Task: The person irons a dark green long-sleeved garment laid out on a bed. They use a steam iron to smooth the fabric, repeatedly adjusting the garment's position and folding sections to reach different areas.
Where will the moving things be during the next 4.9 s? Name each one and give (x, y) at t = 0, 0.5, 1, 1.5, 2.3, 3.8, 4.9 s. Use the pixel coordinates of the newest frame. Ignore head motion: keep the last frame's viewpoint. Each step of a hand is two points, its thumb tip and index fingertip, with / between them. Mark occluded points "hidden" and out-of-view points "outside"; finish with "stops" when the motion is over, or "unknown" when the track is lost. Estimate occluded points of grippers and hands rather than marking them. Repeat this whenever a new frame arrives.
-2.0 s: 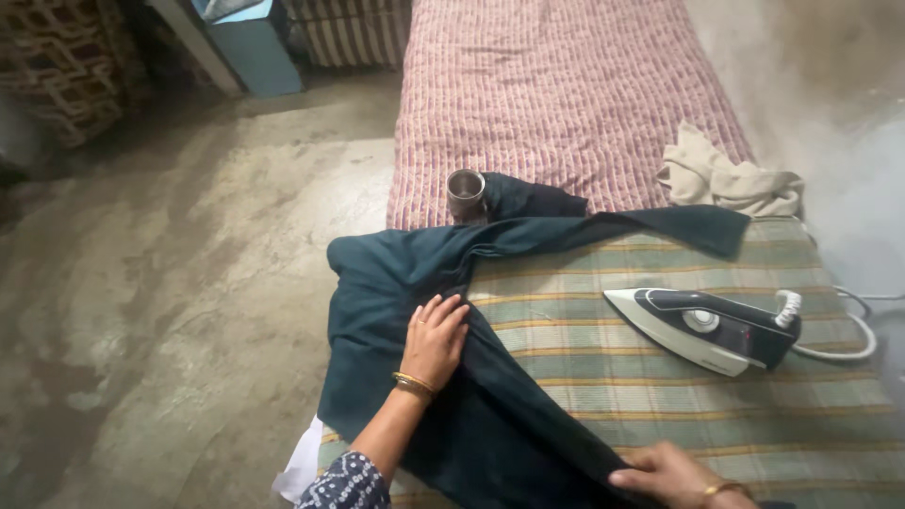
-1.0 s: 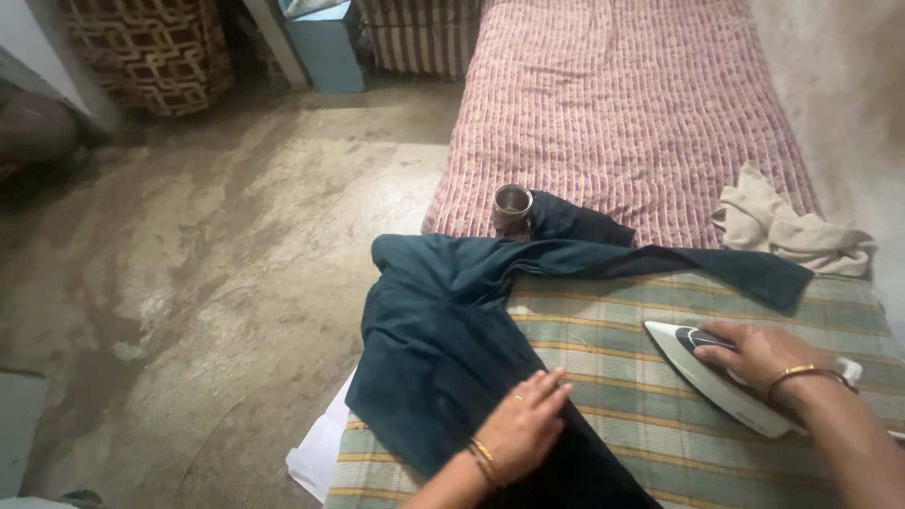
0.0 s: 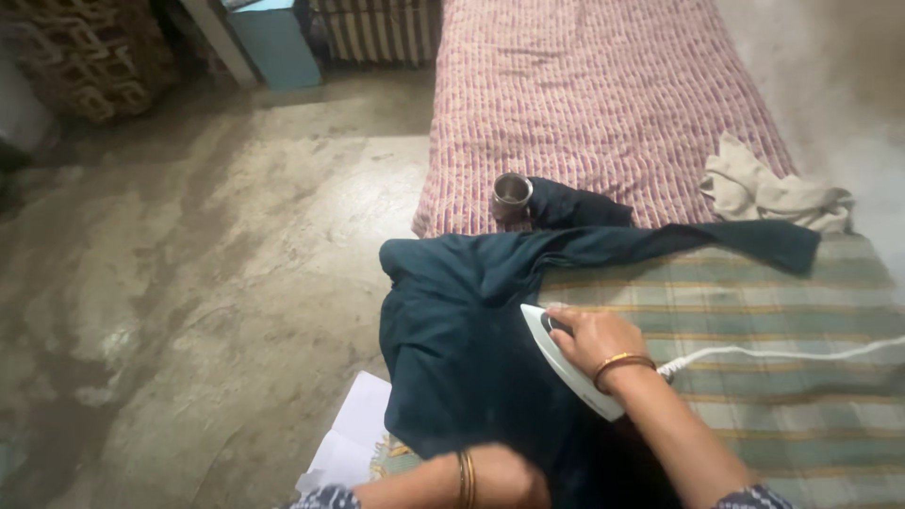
white and black steam iron: (580, 361) (584, 363) (573, 354) (595, 375) (597, 380) (525, 441) (455, 442)
dark green garment: (481, 346) (481, 346) (481, 346) (481, 346) (481, 346) (476, 347) (489, 407)
left hand: (528, 507)/(533, 508) (511, 347)/(492, 300) (491, 338)/(469, 292) (496, 341)/(473, 295) (500, 358)/(462, 327) (371, 416)/(351, 405) (384, 504)/(372, 471)
right hand: (554, 334)/(550, 312) (559, 338)/(554, 314) (553, 333)/(545, 312) (567, 346)/(559, 321) (565, 356)/(556, 329) (479, 446)/(468, 413) (396, 453)/(394, 434)

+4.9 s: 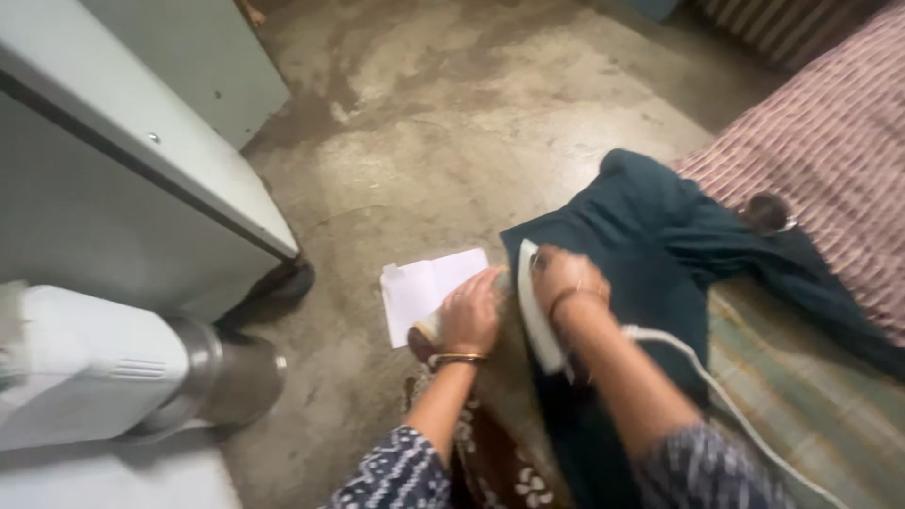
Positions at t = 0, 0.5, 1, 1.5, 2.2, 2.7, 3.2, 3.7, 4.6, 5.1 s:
white and black steam iron: (553, 311) (567, 445) (548, 352) (615, 385) (653, 480) (661, 338) (659, 474) (668, 356) (627, 329) (599, 360)
left hand: (487, 291)/(497, 268) (485, 297)/(493, 272) (478, 296)/(484, 269) (571, 318)/(551, 280) (567, 319)/(547, 278) (566, 320)/(545, 278) (569, 321)/(549, 279) (577, 320)/(556, 276) (570, 318)/(549, 271) (566, 303)/(544, 259)
right hand: (532, 263)/(536, 257) (550, 415)/(553, 389) (528, 309)/(533, 289) (611, 341)/(621, 321) (641, 438)/(654, 409) (657, 288)/(666, 272) (649, 433)/(658, 404) (665, 305)/(669, 288) (620, 284)/(619, 272) (587, 316)/(589, 300)

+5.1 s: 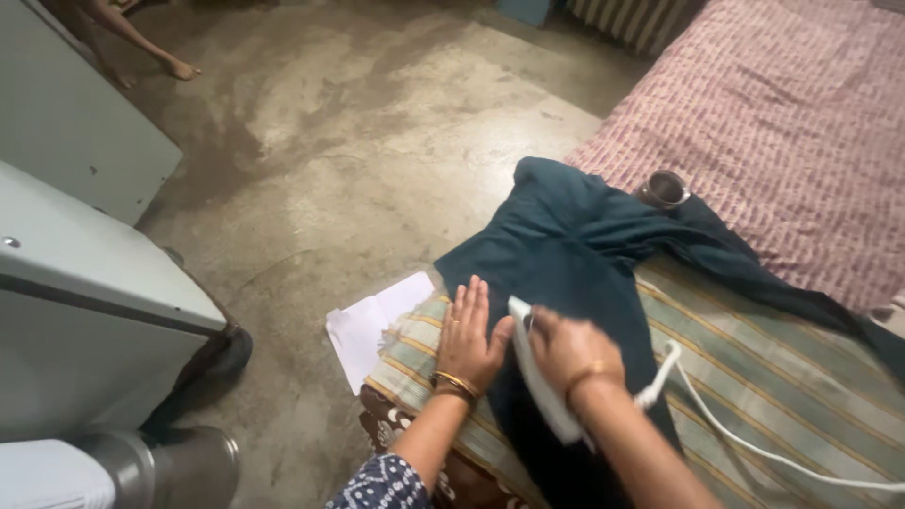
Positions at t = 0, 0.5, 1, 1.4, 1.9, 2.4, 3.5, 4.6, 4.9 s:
white and black steam iron: (553, 370) (569, 371) (598, 372) (600, 350) (633, 405) (608, 386) (539, 451) (642, 319) (586, 401)
left hand: (510, 320)/(481, 281) (504, 316)/(485, 281) (509, 329)/(483, 282) (515, 333)/(485, 285) (516, 333)/(484, 284) (514, 328)/(481, 281) (487, 314)/(464, 278) (557, 318)/(520, 282) (521, 316)/(487, 287)
right hand: (532, 330)/(531, 313) (549, 332)/(552, 309) (581, 333)/(588, 311) (585, 306)/(589, 286) (621, 363)/(625, 339) (595, 346)/(596, 324) (518, 421)/(522, 394) (627, 272)/(634, 254) (574, 373)/(574, 350)

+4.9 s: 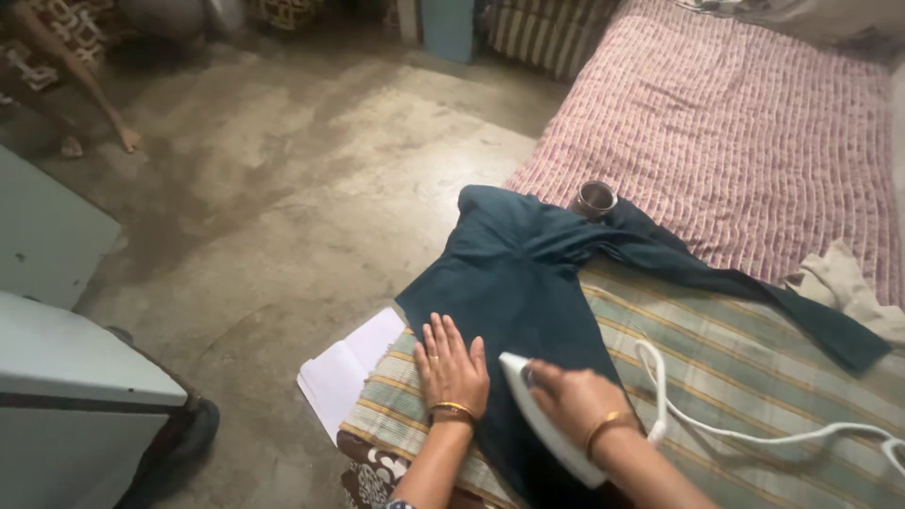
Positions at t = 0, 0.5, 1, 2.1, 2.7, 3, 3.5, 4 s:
white and black steam iron: (557, 417) (523, 297) (599, 442) (560, 325) (532, 444) (520, 321) (504, 447) (521, 409)
left hand: (483, 341)/(446, 317) (474, 350)/(439, 322) (523, 333)/(495, 301) (490, 335)/(466, 303) (473, 328)/(444, 296) (477, 337)/(442, 300) (397, 317)/(403, 301) (442, 317)/(440, 293)
right hand: (541, 391)/(539, 367) (498, 264)/(496, 249) (581, 412)/(577, 385) (535, 288)/(534, 271) (515, 431)/(510, 407) (495, 283)/(495, 272) (480, 432)/(479, 403) (496, 377)/(494, 362)

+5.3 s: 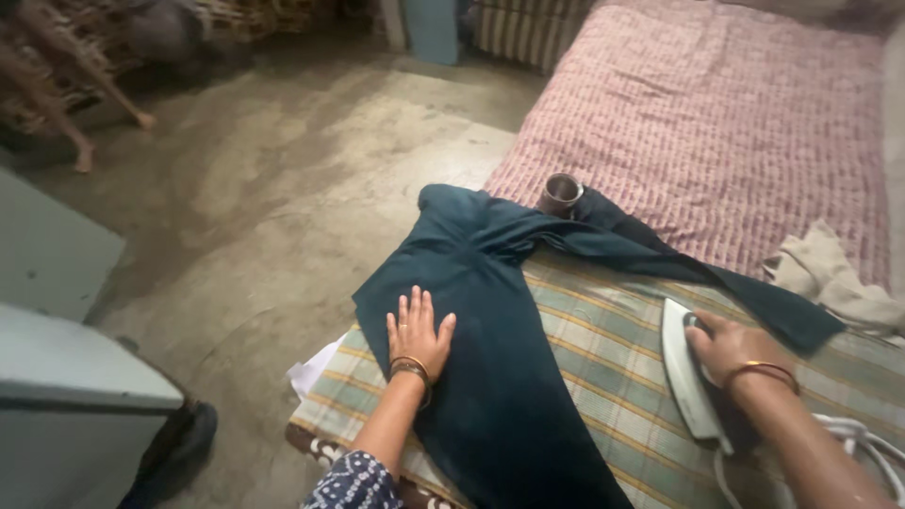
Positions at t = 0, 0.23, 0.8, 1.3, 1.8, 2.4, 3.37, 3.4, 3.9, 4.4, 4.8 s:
white and black steam iron: (706, 379) (734, 386) stops
dark green garment: (474, 311) (474, 311) (489, 287) (504, 260) (512, 279) (527, 333) (515, 322) (516, 319) (515, 313) stops
left hand: (449, 318)/(420, 293) (425, 350)/(394, 331) (422, 298)/(426, 292) (460, 267)/(434, 252) (512, 332)/(518, 328) (550, 445)/(498, 419) (512, 427)/(472, 417) (507, 422)/(470, 414) (491, 431)/(469, 415) (480, 411)/(469, 400) (481, 394)/(473, 396)
right hand: (690, 327)/(697, 307) (627, 321)/(637, 320) (554, 284)/(563, 279) (546, 271)/(563, 262) (569, 346)/(570, 350) (630, 434)/(611, 398) (576, 409)/(560, 390) (567, 403)/(552, 383) (520, 398)/(530, 351) stops

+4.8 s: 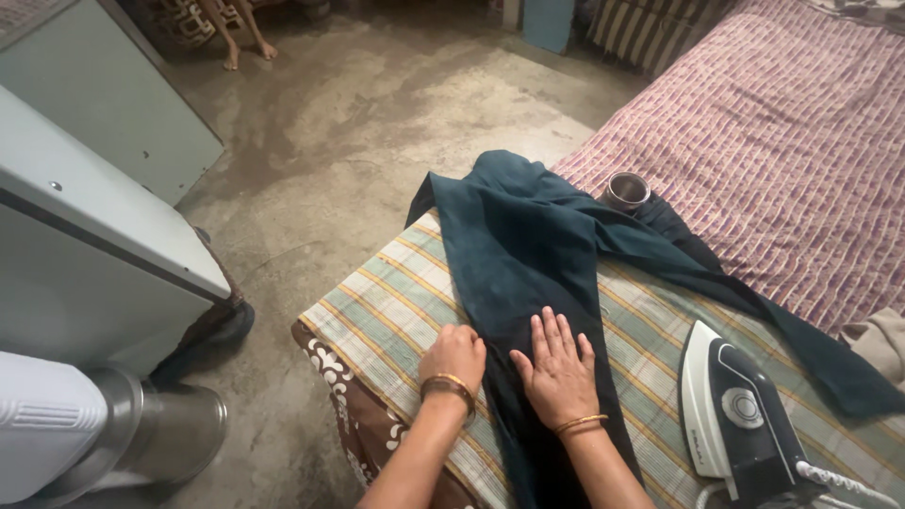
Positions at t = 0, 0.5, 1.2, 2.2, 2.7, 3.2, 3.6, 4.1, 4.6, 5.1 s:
white and black steam iron: (737, 417) (737, 417) (737, 417) (571, 424) (528, 366) (498, 310) (549, 446) (507, 309) (562, 384) (583, 348)
left hand: (480, 338)/(473, 339) (465, 325)/(458, 331) (522, 330)/(487, 292) (475, 344)/(465, 317) (469, 344)/(446, 309) (476, 342)/(444, 308) (484, 348)/(454, 312) (479, 345)/(453, 311) (502, 356)/(476, 322) (503, 358)/(483, 321)
right hand: (515, 354)/(538, 316) (514, 340)/(535, 316) (526, 324)/(536, 288) (552, 388)/(556, 365) (509, 327)/(511, 320) (478, 270)/(479, 264) (527, 428)/(526, 401) (490, 270)/(491, 267) (543, 349)/(543, 332) (569, 309)/(567, 294)

